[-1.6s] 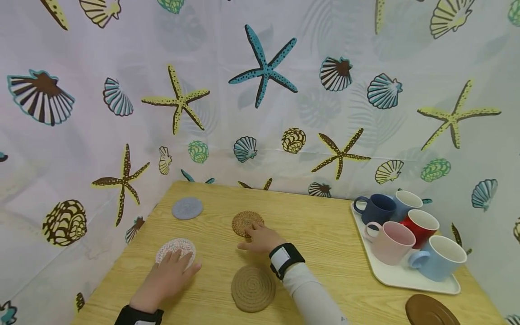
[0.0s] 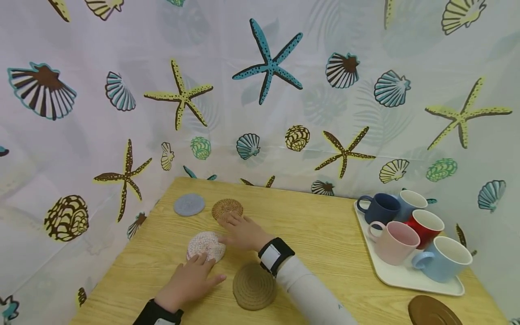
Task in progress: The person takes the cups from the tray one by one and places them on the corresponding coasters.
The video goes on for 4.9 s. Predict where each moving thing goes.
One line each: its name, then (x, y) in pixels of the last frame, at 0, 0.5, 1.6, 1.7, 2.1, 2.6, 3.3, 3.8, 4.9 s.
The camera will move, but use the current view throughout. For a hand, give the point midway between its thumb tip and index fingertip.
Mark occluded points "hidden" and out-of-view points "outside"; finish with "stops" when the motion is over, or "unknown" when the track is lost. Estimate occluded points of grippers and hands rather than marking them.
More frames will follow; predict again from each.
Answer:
white and pink speckled coaster: (206, 247) (222, 247) (266, 217) (267, 216) stops
tan rope coaster: (254, 286) (254, 286) (254, 286) (254, 286) (255, 285) (267, 274) (297, 248) (306, 234) (308, 223)
dark brown wooden coaster: (436, 314) (436, 314) (436, 314) (436, 314) (436, 314) (436, 314) hidden hidden (347, 255)
left hand: (224, 263) (233, 264) (235, 273) (240, 277) (255, 294) (266, 285) (297, 257) (308, 242) (293, 228)
right hand: (223, 226) (223, 242) (266, 216) (267, 215) (272, 218) (313, 246) unknown

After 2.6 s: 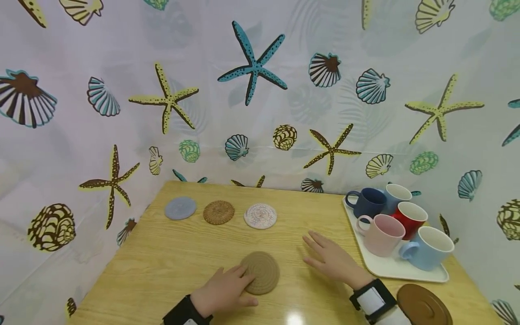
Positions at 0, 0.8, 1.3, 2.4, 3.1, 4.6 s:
tan rope coaster: (259, 273) (288, 246) (297, 231) (299, 220) stops
dark brown wooden coaster: (424, 307) hidden hidden (335, 249) (334, 225) (336, 226)
left hand: (258, 283) (288, 254) (298, 238) (284, 225) unknown

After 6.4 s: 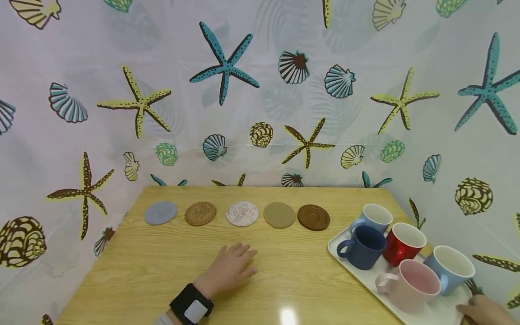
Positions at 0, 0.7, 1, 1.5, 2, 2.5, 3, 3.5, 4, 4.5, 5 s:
white tray: hidden hidden (350, 291) (308, 291) (268, 285) (255, 279) stops
light blue mug: hidden hidden (313, 245) (271, 246) (232, 245) (218, 241) (218, 241) (211, 233) (169, 199) (156, 199) (156, 201)
navy blue mug: hidden hidden (318, 284) (278, 286) (238, 283) (224, 279) stops
red mug: hidden hidden (348, 258) (305, 253) (265, 248) (251, 243) stops
light blue mug: hidden hidden (388, 268) (342, 257) (301, 247) (287, 242) stops
pink mug: hidden hidden (377, 308) (333, 300) (291, 290) (276, 283) stops
left hand: (259, 255) (268, 265) (266, 275) (249, 275) (215, 276) (205, 261) (214, 249) (202, 239) (167, 207) (157, 202) (158, 205)

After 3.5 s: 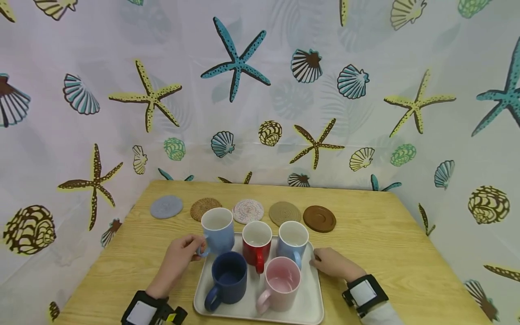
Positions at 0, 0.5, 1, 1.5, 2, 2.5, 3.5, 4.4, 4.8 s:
light blue mug: (218, 230) (177, 194) (163, 194) stops
navy blue mug: (229, 277) (229, 277) (229, 277) (229, 277) (229, 277) (229, 277) (227, 265) (202, 197) (202, 199)
left hand: (209, 236) (175, 202) (164, 197) (165, 200) (171, 205) (211, 273) (215, 270) (207, 204) (208, 205)

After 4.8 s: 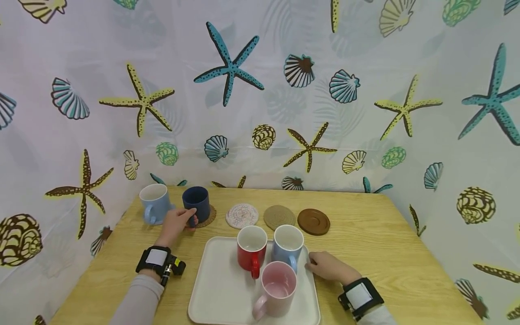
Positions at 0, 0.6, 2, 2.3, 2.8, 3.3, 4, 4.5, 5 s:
red mug: (252, 247) (252, 247) (249, 246) (247, 244) (242, 212) (242, 203) stops
left hand: (202, 210) (199, 210) (252, 256) (247, 251) (244, 221) (245, 210) (234, 218) (208, 247) (208, 258)
right hand: (307, 261) (307, 261) (307, 261) (307, 261) (308, 260) (307, 261) (308, 261) (309, 258) (292, 259)

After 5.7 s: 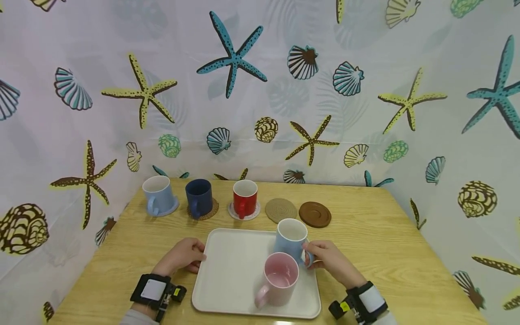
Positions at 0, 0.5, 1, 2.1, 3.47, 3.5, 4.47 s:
light blue mug: (291, 240) (296, 216) (286, 196) (284, 199) stops
right hand: (304, 248) (303, 223) (289, 202) (287, 207) (277, 299) (275, 299) unknown

